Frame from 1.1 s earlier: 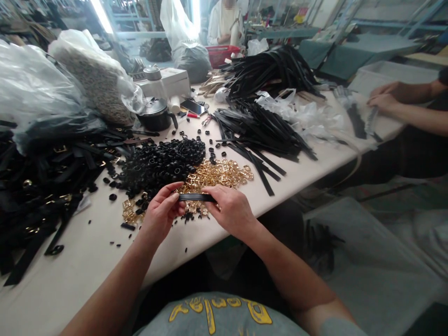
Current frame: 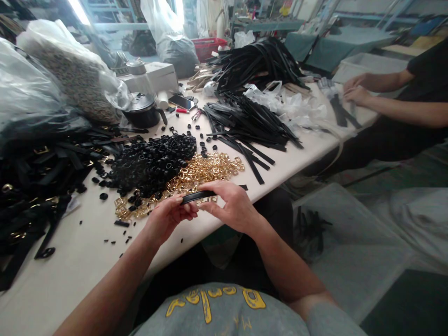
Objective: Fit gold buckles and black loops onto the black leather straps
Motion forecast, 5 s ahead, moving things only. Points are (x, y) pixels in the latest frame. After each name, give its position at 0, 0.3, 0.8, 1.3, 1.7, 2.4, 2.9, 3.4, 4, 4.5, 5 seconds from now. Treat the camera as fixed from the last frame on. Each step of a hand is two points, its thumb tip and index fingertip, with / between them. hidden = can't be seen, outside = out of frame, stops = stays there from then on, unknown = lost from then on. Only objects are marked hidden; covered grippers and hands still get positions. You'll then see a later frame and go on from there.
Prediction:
black leather strap: (210, 193) (208, 200) (205, 203) (203, 205) (198, 218) (198, 216) (206, 206) (202, 203) (202, 205) (199, 203) (194, 206)
small black loop: hidden hidden hidden hidden hidden (137, 189) (143, 182) (181, 197) (183, 200) (182, 203) (186, 205)
left hand: (184, 199)/(187, 210) (184, 200)/(191, 202) (190, 201)/(195, 209) (190, 207)/(194, 204) (182, 218)/(186, 218) (146, 190)/(142, 186) (148, 188)/(145, 181) (180, 201)/(179, 194) (183, 202)/(182, 197) (181, 200)/(176, 204) (183, 203)/(176, 206)
right hand: (203, 202)/(199, 189) (194, 204)/(192, 197) (194, 206)/(192, 201) (195, 207)/(196, 208) (188, 219)/(189, 220) (190, 218)/(189, 220) (196, 205)/(195, 207) (193, 202)/(192, 202) (192, 203)/(193, 206) (188, 205)/(191, 207) (191, 201)/(188, 184)

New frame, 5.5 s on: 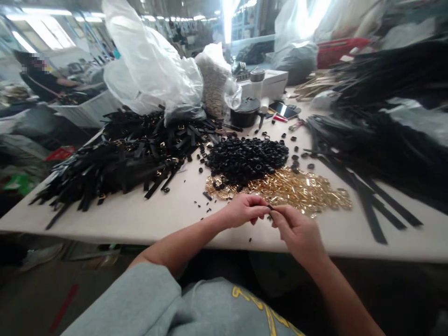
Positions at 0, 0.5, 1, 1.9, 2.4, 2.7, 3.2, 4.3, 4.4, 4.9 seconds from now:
black leather strap: (275, 214) (269, 216) (281, 240) (281, 231) (274, 217) (272, 210) (275, 210) (288, 217) (289, 218) (283, 218)
left hand: (273, 211)/(267, 214) (262, 210)/(257, 214) (264, 211)/(256, 216) (263, 203)/(255, 205) (262, 202)/(254, 205) (261, 198)/(253, 203) (231, 182)/(229, 184) (188, 184)/(188, 182) (199, 182)/(198, 180) (232, 195)/(229, 195)
right hand: (273, 211)/(269, 213) (267, 219)/(269, 233) (267, 221)/(269, 232) (270, 208)/(268, 220) (258, 217)/(263, 212) (261, 207)/(262, 201) (269, 209)/(269, 209) (279, 213)/(276, 213) (280, 214)/(277, 214) (274, 214)/(273, 215)

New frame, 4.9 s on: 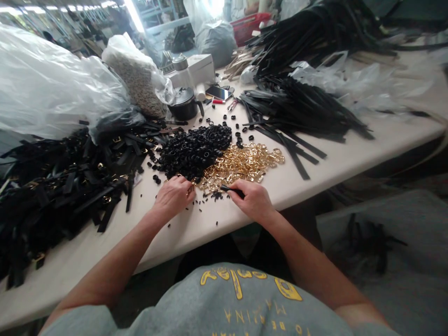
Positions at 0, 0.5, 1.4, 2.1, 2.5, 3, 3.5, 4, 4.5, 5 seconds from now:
gold buckle: (193, 189) (209, 174) (225, 181) (226, 182) (225, 183) (226, 183) (229, 187) stops
left hand: (193, 189)/(191, 190) (210, 176)/(208, 176) (228, 181)/(233, 178) (225, 180)/(228, 175) (225, 180)/(222, 176) (226, 182)/(223, 177) (230, 185)/(225, 183) (232, 188)/(224, 185) (232, 187)/(227, 187) (229, 185)/(226, 182)
right hand: (230, 191)/(230, 193) (231, 187)/(231, 186) (231, 185)/(230, 185) (233, 186)/(231, 187) (231, 187)/(228, 183) (232, 190)/(227, 188) (233, 195)/(229, 195) stops

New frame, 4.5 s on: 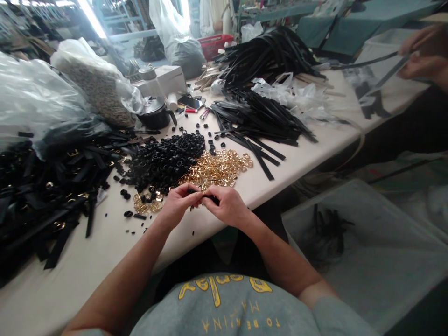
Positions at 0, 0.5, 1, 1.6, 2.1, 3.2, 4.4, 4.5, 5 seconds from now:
black leather strap: (211, 197) (208, 195) (209, 194) (214, 194) (209, 189) (200, 157) (182, 172) stops
gold buckle: (203, 195) (201, 194) (198, 192) (202, 199) (203, 194) (202, 187) (192, 199) (192, 198) (193, 196)
small black loop: hidden hidden hidden hidden hidden hidden (148, 195) (147, 195) (174, 186)
left hand: (203, 194)/(200, 195) (200, 193)/(198, 189) (197, 189)/(190, 187) (201, 199)/(204, 192) (203, 197)/(200, 198) (186, 191)/(188, 190) (144, 201)/(148, 198) (143, 198)/(147, 197) (175, 188)/(170, 184)
right hand: (203, 199)/(205, 203) (204, 197)/(204, 203) (199, 193)/(206, 197) (201, 198)/(208, 203) (204, 179)/(206, 184) (198, 185)/(198, 184) (193, 197)/(194, 199) stops

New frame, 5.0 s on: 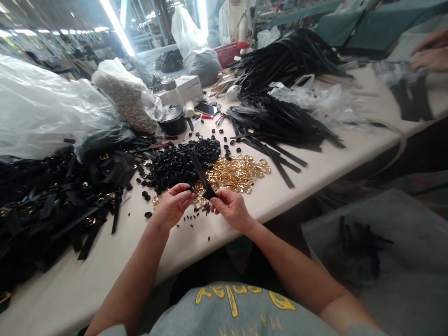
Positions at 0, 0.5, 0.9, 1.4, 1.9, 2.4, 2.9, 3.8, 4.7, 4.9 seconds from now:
black leather strap: (202, 175) (202, 176) (197, 177) (197, 181) (200, 179) (198, 177) (200, 174) (192, 188) stops
small black loop: (192, 190) (201, 196) (203, 196) (207, 198) (208, 198) (209, 196) (211, 195) (208, 200) stops
left hand: (193, 192)/(188, 188) (201, 196)/(196, 197) (202, 197)/(197, 193) (207, 200)/(206, 196) (208, 199)/(206, 196) (209, 200)/(206, 196) (211, 202)/(211, 198) (207, 203)/(208, 196) (204, 195)/(210, 197) (206, 197)/(211, 195)

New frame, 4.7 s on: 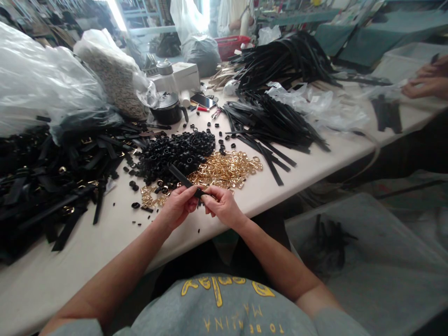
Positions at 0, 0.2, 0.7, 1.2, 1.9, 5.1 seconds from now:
black leather strap: (270, 165) (270, 165) (270, 165) (270, 165) (270, 165) (261, 152)
left hand: (198, 187)/(202, 190) (199, 190)/(204, 188) (200, 189)/(205, 190) (203, 192)/(202, 198) (202, 192)/(203, 190) (143, 174)/(138, 163)
right hand: (202, 198)/(202, 203) (204, 196)/(204, 200) (203, 194)/(198, 192) (203, 194)/(202, 193) (209, 194)/(212, 197) (270, 164)/(271, 163)

